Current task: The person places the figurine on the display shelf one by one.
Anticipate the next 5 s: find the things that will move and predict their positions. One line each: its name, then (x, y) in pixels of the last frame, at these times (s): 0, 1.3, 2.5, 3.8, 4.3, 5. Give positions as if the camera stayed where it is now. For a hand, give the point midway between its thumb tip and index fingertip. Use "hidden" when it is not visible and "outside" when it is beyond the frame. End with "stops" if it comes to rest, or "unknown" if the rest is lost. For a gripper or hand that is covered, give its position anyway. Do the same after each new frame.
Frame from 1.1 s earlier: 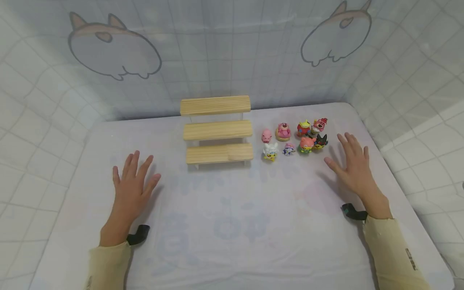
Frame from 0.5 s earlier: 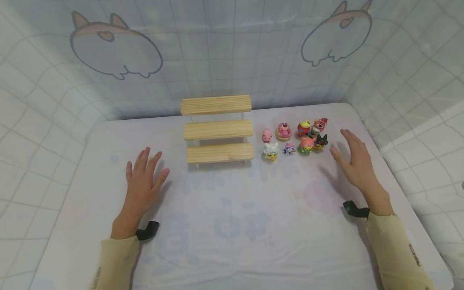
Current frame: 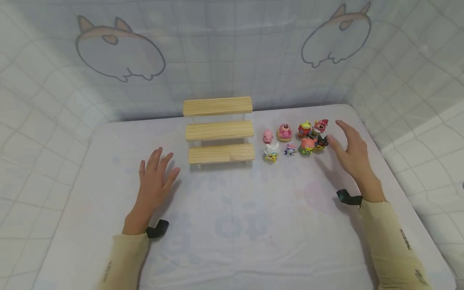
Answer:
pink bear figurine with red hat: (320, 127) (320, 127) (319, 127) (319, 127) (326, 121) (310, 108)
left hand: (168, 162) (185, 159) stops
right hand: (328, 128) (325, 122) (319, 125) (319, 121) (326, 115) (310, 99)

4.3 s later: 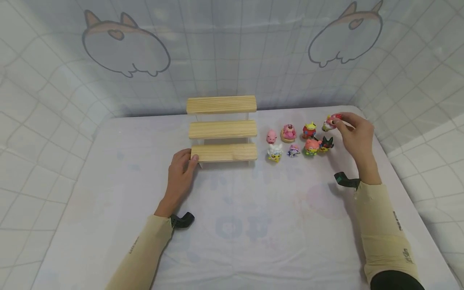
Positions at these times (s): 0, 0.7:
pink bear figurine with red hat: (331, 122) (315, 109)
right hand: (332, 116) (316, 100)

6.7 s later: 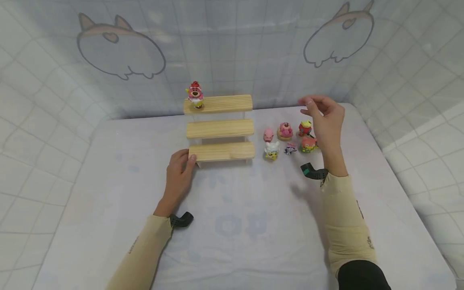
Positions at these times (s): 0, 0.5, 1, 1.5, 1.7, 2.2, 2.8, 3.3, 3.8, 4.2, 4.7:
yellow Pikachu figurine with dark hood: hidden (322, 141) (322, 141) (322, 140) (322, 140) (322, 140) (326, 137) (334, 127) (326, 120) (314, 117) (301, 119)
right hand: (300, 98) (334, 106) (331, 122) (320, 138) (319, 141) (319, 141) (324, 138) (332, 128) (324, 119) (312, 118) (298, 119)

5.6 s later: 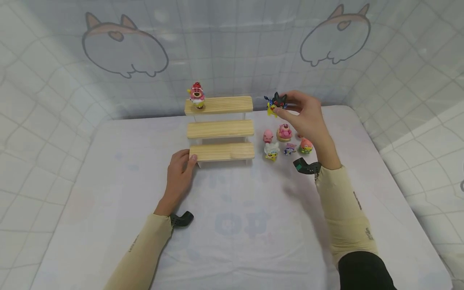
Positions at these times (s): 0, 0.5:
yellow Pikachu figurine with dark hood: (276, 104) (248, 100)
right hand: (271, 104) (242, 99)

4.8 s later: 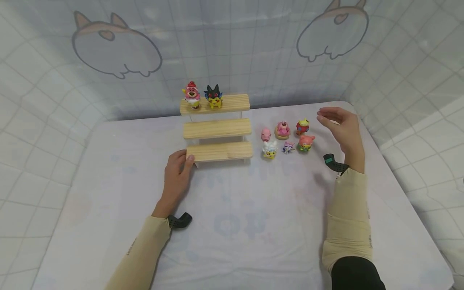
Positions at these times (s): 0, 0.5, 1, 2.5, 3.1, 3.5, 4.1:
green alien figurine in red suit: (302, 127) (302, 127) (303, 127) (307, 121) (299, 114) (290, 108) (265, 96)
right hand: (316, 113) (304, 121) (300, 124) (305, 119) (296, 111) (286, 105) (260, 92)

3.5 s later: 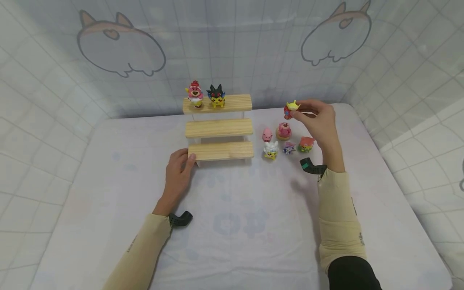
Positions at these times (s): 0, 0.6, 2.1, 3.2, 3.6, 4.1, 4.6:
green alien figurine in red suit: (291, 110) (267, 97) (239, 92) stops
right hand: (288, 107) (263, 93) (236, 92) (284, 101) (302, 110) (308, 127) (306, 138)

